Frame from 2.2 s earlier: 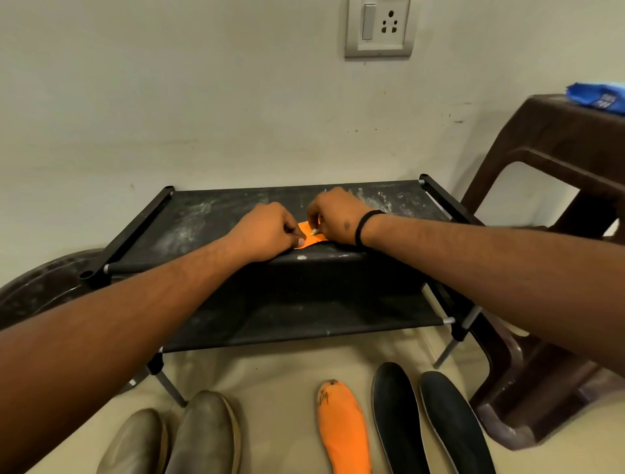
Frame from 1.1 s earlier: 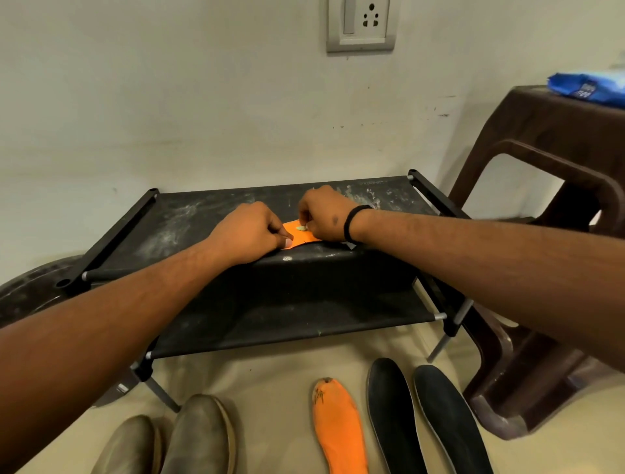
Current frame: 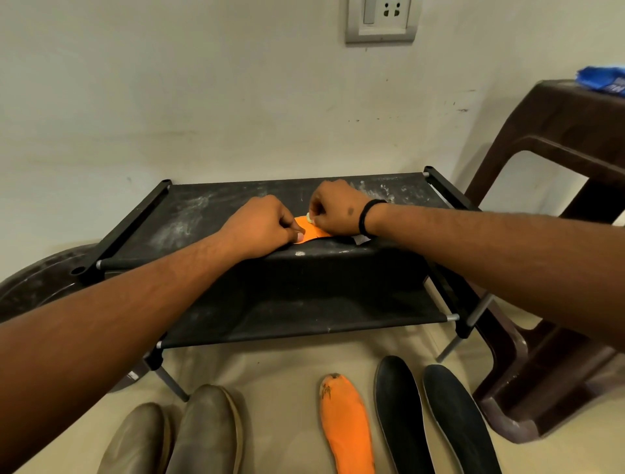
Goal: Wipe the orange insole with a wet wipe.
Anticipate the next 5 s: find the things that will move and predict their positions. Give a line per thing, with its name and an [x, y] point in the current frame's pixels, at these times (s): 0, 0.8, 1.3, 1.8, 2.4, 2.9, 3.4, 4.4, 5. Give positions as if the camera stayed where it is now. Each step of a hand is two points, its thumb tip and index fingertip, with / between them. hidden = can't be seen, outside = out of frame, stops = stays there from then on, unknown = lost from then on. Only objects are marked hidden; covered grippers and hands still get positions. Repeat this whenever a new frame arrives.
orange insole: [311, 230] [322, 223] [319, 223] [317, 224] [313, 224] [306, 227] [317, 223] [323, 222] [323, 222]
white wet wipe: [311, 218] [342, 206] [338, 214] [337, 223] [325, 234] [310, 225] [331, 212] [360, 219] [366, 217]
right hand: [315, 214]/[317, 221] [349, 202]/[348, 200] [342, 212]/[344, 218] [344, 218]/[346, 226] [330, 228]/[334, 235] [324, 214]/[327, 221] [338, 208]/[341, 216] [363, 217]/[369, 223] [371, 214]/[378, 221]

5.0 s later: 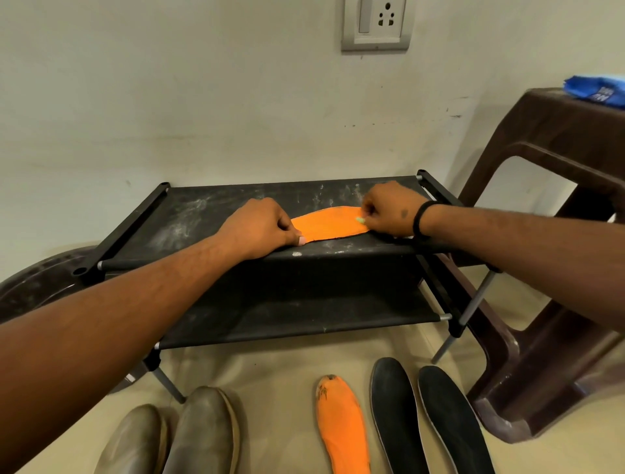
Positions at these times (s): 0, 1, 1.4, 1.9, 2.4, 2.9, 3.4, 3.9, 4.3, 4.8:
orange insole: [319, 225] [320, 224] [322, 225] [322, 225] [315, 226] [314, 225] [318, 226] [331, 216] [471, 191] outside
white wet wipe: [361, 220] [399, 229] [327, 209] [342, 223] [331, 225] [341, 205] [383, 235] [386, 234] [393, 244] outside
left hand: [304, 238]/[298, 238] [304, 237]/[298, 238] [305, 237]/[297, 239] [305, 238]/[296, 239] [303, 236]/[296, 237] [303, 236]/[298, 235] [303, 238]/[298, 235] [305, 228]/[289, 208] [309, 181]/[302, 206] outside
right hand: [367, 218]/[373, 224] [379, 206]/[381, 205] [332, 204]/[334, 207] [348, 220]/[351, 228] [340, 222]/[342, 229] [347, 201]/[345, 204] [342, 211]/[349, 214] [346, 186]/[342, 191] [403, 195]/[385, 198] [355, 464]/outside

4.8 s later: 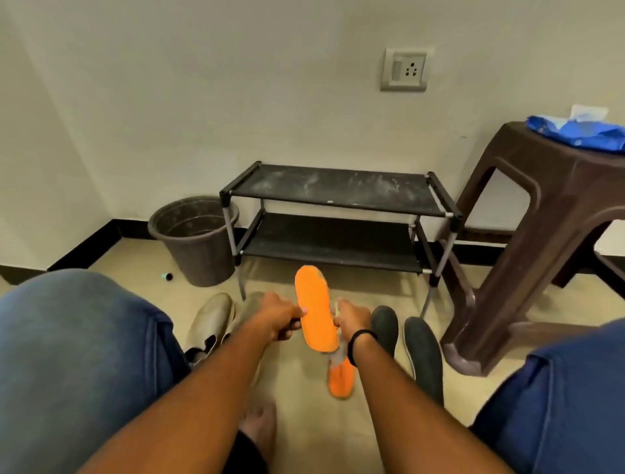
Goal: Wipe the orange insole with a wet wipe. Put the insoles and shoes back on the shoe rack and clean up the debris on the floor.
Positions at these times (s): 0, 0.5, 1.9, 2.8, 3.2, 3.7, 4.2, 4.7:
orange insole: [315, 308] [309, 352] [303, 339] [302, 314] stops
orange insole: [342, 373] [342, 373] [341, 341] stops
black insole: [385, 330] [385, 330] [385, 330] [385, 330] [385, 330] [385, 330] [385, 330] [383, 347]
white wet wipe: [339, 347] [343, 411] hidden [235, 223] [182, 165] [198, 195] [212, 223] [212, 223]
left hand: [303, 314]/[297, 315] [296, 358]/[295, 359] [293, 357]/[287, 353] [233, 224]/[230, 222] [178, 153]/[168, 166] [221, 185]/[224, 182] [325, 233]/[329, 228] [386, 349]/[378, 345]
right hand: [340, 306]/[333, 318] [315, 385]/[320, 385] [324, 359]/[324, 355] [239, 219]/[240, 214] [186, 153]/[194, 149] [222, 166]/[218, 164] [323, 211]/[324, 212] [417, 346]/[429, 347]

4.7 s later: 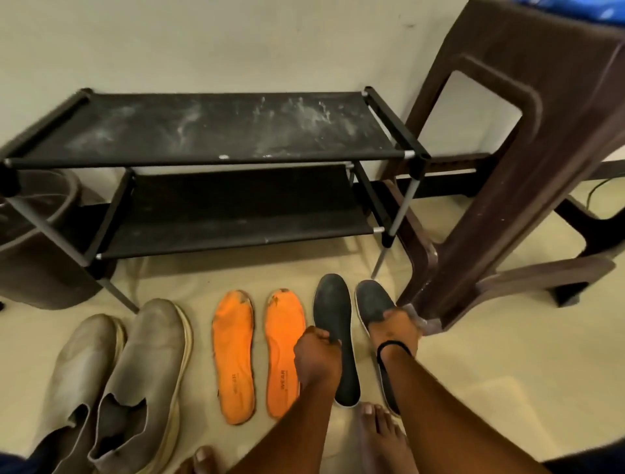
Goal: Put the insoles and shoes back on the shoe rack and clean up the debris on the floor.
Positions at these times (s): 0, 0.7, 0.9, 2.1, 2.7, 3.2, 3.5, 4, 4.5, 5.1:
orange insole: [233, 357] [233, 357] [233, 357] [233, 357] [233, 357] [233, 357] [233, 357] [235, 343] [237, 348] [278, 308]
orange insole: [283, 352] [283, 352] [283, 352] [283, 352] [283, 352] [283, 352] [283, 352] [284, 352] [278, 350] [295, 296]
black insole: [337, 334] [338, 335] [318, 324] [30, 78] [60, 117] [71, 121] stops
black insole: [377, 323] [359, 319] [342, 318] [146, 93] [154, 119] stops
left hand: [341, 340]/[332, 337] [338, 345]/[333, 351] [315, 325]/[306, 333] [12, 100]/[17, 113] [47, 111]/[22, 124] [242, 196]/[226, 220] [256, 325]/[246, 342] [244, 354]/[223, 350] [246, 363]/[214, 357] [274, 258]/[258, 260]
right hand: [376, 324]/[388, 319] [363, 319]/[370, 317] [339, 290]/[343, 284] [167, 80]/[171, 77] [189, 110]/[187, 104] [233, 148]/[231, 157] [305, 275]/[306, 290] [300, 330]/[313, 323] [291, 346]/[292, 339] [283, 261]/[292, 268]

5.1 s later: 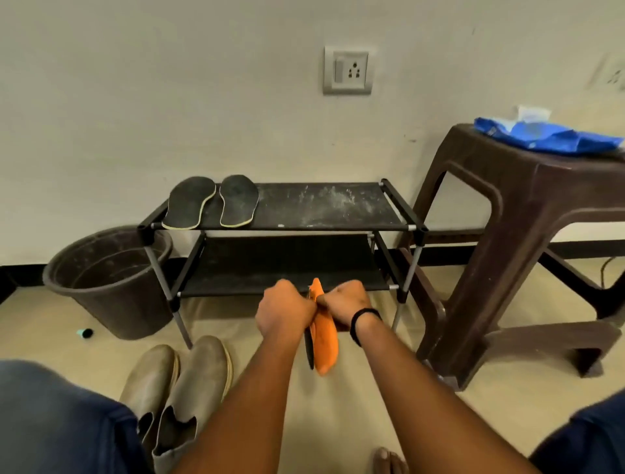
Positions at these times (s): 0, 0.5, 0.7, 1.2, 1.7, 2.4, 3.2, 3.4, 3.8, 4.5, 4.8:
orange insole: [311, 337] [336, 206] [316, 175] [298, 202] stops
orange insole: [323, 330] [357, 194] [343, 181] [341, 210] [338, 199] stops
grey slip-on shoe: [148, 391] [148, 391] hidden hidden hidden hidden [127, 428] [132, 427] [125, 450] [257, 311] [274, 273]
grey slip-on shoe: [195, 396] hidden hidden hidden hidden hidden [191, 403] [193, 405] [191, 421] [310, 300] [315, 270]
left hand: [310, 299]/[297, 301] [331, 156]/[315, 167] [301, 160]/[301, 170] [279, 203]/[278, 199] [283, 204]/[282, 204] [278, 191]/[282, 203] outside/[134, 463] outside/[124, 462] [128, 442]/[132, 427] [258, 294]/[261, 288] [280, 266]/[282, 263]
right hand: [316, 301]/[323, 306] [343, 165]/[343, 169] [355, 174]/[354, 166] [356, 205]/[356, 204] [352, 197]/[351, 197] [283, 182]/[286, 188] outside/[171, 438] [162, 458]/[167, 421] [187, 406]/[182, 409] [292, 299]/[301, 289] [313, 272]/[315, 274]

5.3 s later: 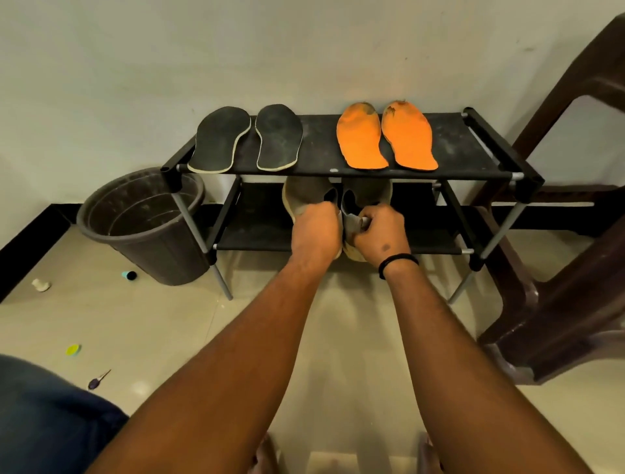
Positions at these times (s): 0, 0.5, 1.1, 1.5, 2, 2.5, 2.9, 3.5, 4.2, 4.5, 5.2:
grey slip-on shoe: [311, 210] [303, 208] [316, 224] [316, 224] [316, 224] [316, 224] [316, 224] [316, 224] [316, 224] hidden hidden
grey slip-on shoe: [364, 212] [361, 202] [366, 231] [366, 231] [366, 231] [366, 231] [366, 231] [366, 231] [366, 231] hidden hidden
pink highlighter: [30, 465] [30, 465] [30, 465] [30, 465] [45, 430] outside hidden outside hidden outside outside
small black-headed key: [98, 380] [98, 380] [98, 380] [98, 380] [100, 381] [30, 326] outside outside outside outside hidden
left hand: [331, 222]/[334, 223] [318, 226]/[320, 214] outside/[29, 365] outside [58, 423]/[43, 433] outside unknown
right hand: [355, 230]/[360, 234] [338, 219]/[339, 202] [16, 362]/[14, 354] [69, 415]/[74, 397] [97, 386]/[96, 381] [27, 328]/[25, 327] outside outside unknown

